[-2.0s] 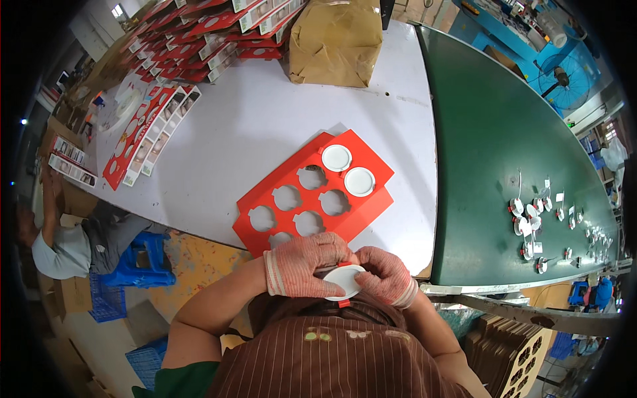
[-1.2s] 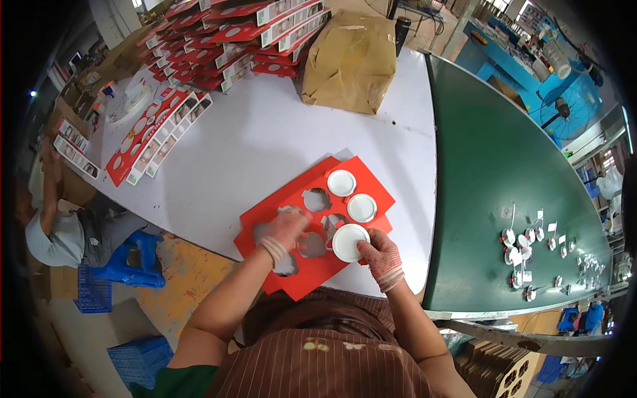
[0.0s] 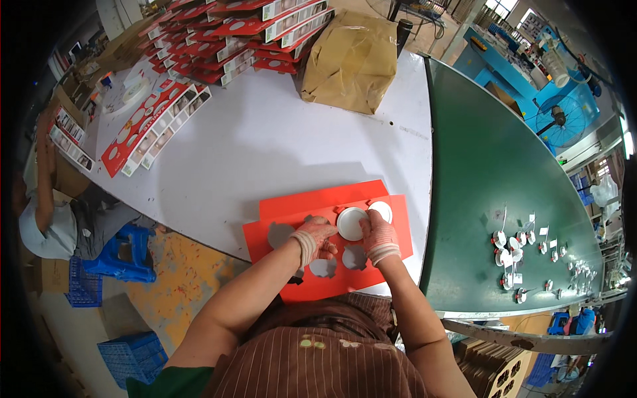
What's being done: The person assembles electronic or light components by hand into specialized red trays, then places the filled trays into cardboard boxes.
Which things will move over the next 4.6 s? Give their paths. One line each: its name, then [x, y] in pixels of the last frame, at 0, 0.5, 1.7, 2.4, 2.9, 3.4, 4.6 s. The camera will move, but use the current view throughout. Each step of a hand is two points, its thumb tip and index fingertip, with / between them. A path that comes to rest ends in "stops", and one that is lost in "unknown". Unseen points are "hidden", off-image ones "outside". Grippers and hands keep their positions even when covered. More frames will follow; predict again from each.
red cardboard tray with eight holes: [326, 242] [329, 245] [329, 248] [326, 229] [313, 201] [321, 202] [321, 202]
round white downlight: [352, 224] [352, 227] [345, 230] [341, 183] stops
round white downlight: [499, 240] [499, 240] [499, 240] [499, 240] [486, 232] [475, 217] [357, 240]
left hand: [336, 228]/[332, 228] [344, 234]/[337, 233] [338, 236]/[331, 235] [323, 217]/[315, 212] [303, 189]/[297, 174] [335, 207]/[344, 191] [348, 238]/[351, 224]
right hand: [363, 221]/[368, 215] [366, 220]/[372, 220] [359, 232]/[361, 231] [386, 222]/[392, 221] [482, 233]/[483, 233] [475, 214]/[471, 212] [411, 245]/[407, 243]

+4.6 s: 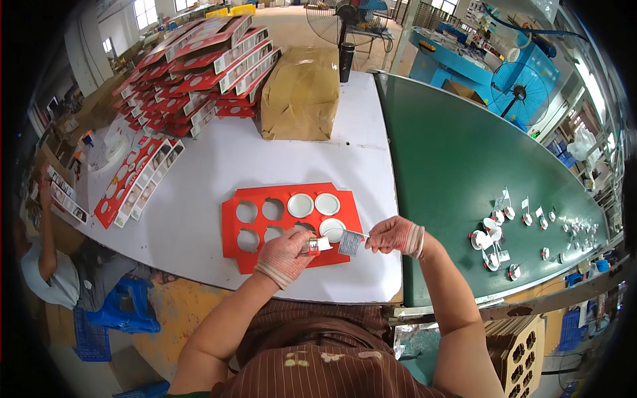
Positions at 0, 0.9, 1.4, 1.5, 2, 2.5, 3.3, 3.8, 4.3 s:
round white downlight: [311, 245] [314, 241] [318, 238] [324, 240] [338, 281] [330, 255] [332, 264] [324, 254] [336, 259]
left hand: [311, 249]/[311, 236] [307, 236]/[311, 242] [308, 234]/[317, 240] [313, 238]/[320, 243] [324, 264]/[341, 270] [314, 250]/[335, 257] [324, 260]/[340, 267] [316, 254]/[334, 255] [320, 273]/[309, 251]
right hand: [372, 245]/[370, 244] [331, 252]/[329, 263] [344, 262]/[341, 261] [337, 257]/[338, 256] [349, 264]/[353, 268] [344, 274]/[347, 271] [347, 270]/[351, 271] [341, 266]/[342, 256] [344, 264]/[348, 251]

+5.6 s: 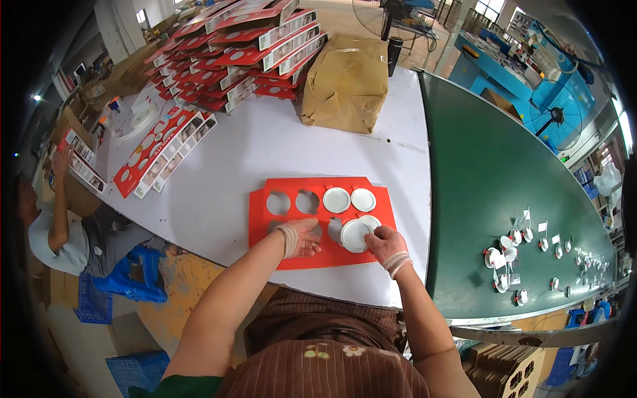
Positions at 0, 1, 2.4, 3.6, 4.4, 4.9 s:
red cardboard tray with eight holes: [320, 221] [324, 233] [339, 213] [336, 219] stops
round white downlight: [355, 235] [349, 235] [350, 217] stops
round white downlight: [493, 258] [493, 258] [493, 258] [358, 259] [366, 255] [365, 258]
left hand: [316, 218]/[315, 233] [338, 248]/[332, 247] [321, 230]/[320, 224] [360, 263]/[363, 253] [368, 249]/[367, 246] [359, 247]/[365, 254]
right hand: [367, 237]/[369, 238] [360, 233]/[368, 230] [501, 269]/[505, 268] [413, 262]/[409, 268] [384, 268]/[383, 276] [381, 267]/[380, 273]

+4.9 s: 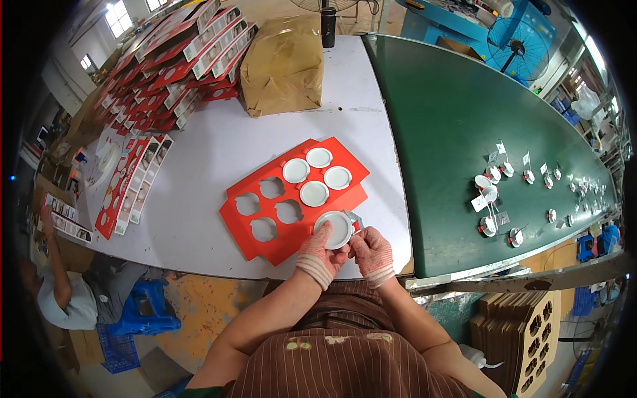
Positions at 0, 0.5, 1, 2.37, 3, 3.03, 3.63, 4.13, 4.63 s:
red cardboard tray with eight holes: [293, 200] [293, 200] [293, 200] [293, 198] [307, 218] [307, 218] [319, 227] [320, 224] [313, 216]
round white downlight: [333, 230] [342, 254] [322, 226] [306, 202] [291, 205] [292, 206] [296, 213] [293, 211] [295, 183]
left hand: [325, 221]/[334, 226] [333, 241]/[358, 254] [312, 222]/[335, 220] [263, 191]/[263, 199] [291, 223]/[284, 222] [291, 223]/[284, 222] [299, 233]/[293, 227] [299, 229]/[290, 227] [278, 207]/[266, 212]
right hand: [353, 236]/[353, 242] [351, 264]/[364, 258] [333, 243]/[336, 230] [323, 200]/[324, 192] [308, 201]/[312, 191] [308, 200]/[312, 191] [313, 207]/[318, 203] [315, 220]/[312, 201] [414, 187]/[419, 179]

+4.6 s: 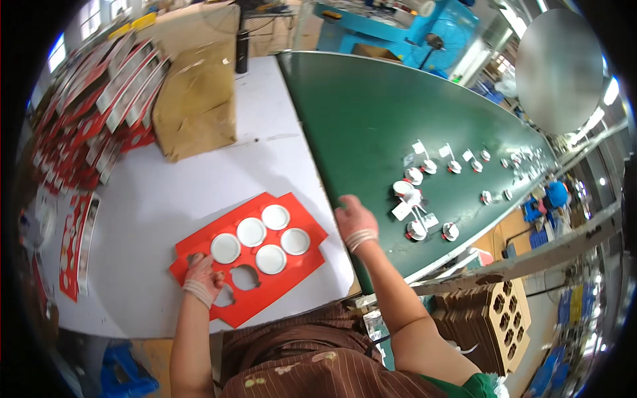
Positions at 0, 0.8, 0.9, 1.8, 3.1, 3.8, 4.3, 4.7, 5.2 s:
red cardboard tray with eight holes: [248, 257] [242, 237] stops
round white downlight: [416, 231] [348, 227] [317, 243] [270, 278] [277, 284] [268, 286] [279, 291] [273, 313] [265, 262]
left hand: [212, 255]/[202, 263] [244, 267]/[235, 239] [270, 276]/[265, 240] [277, 283]/[265, 270] [262, 276]/[282, 278] [263, 292]/[282, 281] [264, 298]/[235, 257] [282, 318]/[268, 299] [222, 260]/[225, 266]
right hand: [340, 211]/[345, 202] [351, 237]/[346, 237] [332, 255]/[326, 254] [322, 263]/[321, 269] [296, 282]/[299, 291] [293, 269]/[287, 273] [293, 295]/[294, 285] [286, 313]/[284, 304] [273, 256]/[276, 253]

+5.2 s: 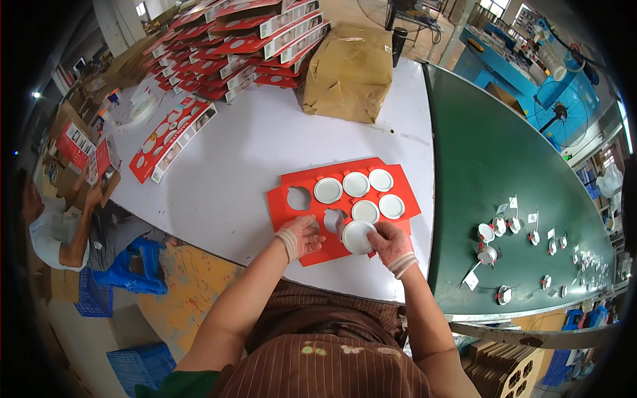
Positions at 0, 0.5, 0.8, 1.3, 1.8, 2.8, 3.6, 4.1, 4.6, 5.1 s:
red cardboard tray with eight holes: [341, 209] [347, 219] [346, 222] [351, 226] [355, 227] [357, 229] [364, 217] [373, 217] stops
round white downlight: [487, 255] [487, 255] [487, 255] [487, 255] [487, 255] [487, 255] [479, 256] [389, 250] [352, 247] [341, 247]
left hand: [317, 217]/[315, 224] [334, 240]/[327, 238] [331, 247]/[327, 243] [340, 255]/[333, 247] [344, 259]/[335, 252] [339, 259]/[330, 255] [331, 242]/[327, 231] [375, 245]/[379, 243] [357, 245]/[361, 233] [344, 249]/[351, 231]
right hand: [370, 234]/[371, 234] [362, 227]/[365, 224] [360, 232]/[363, 227] [365, 238]/[369, 232] [352, 236]/[358, 221] [346, 238]/[353, 218] [466, 268]/[470, 273] [416, 266]/[414, 267] [419, 261]/[412, 269] [416, 238]/[406, 238]

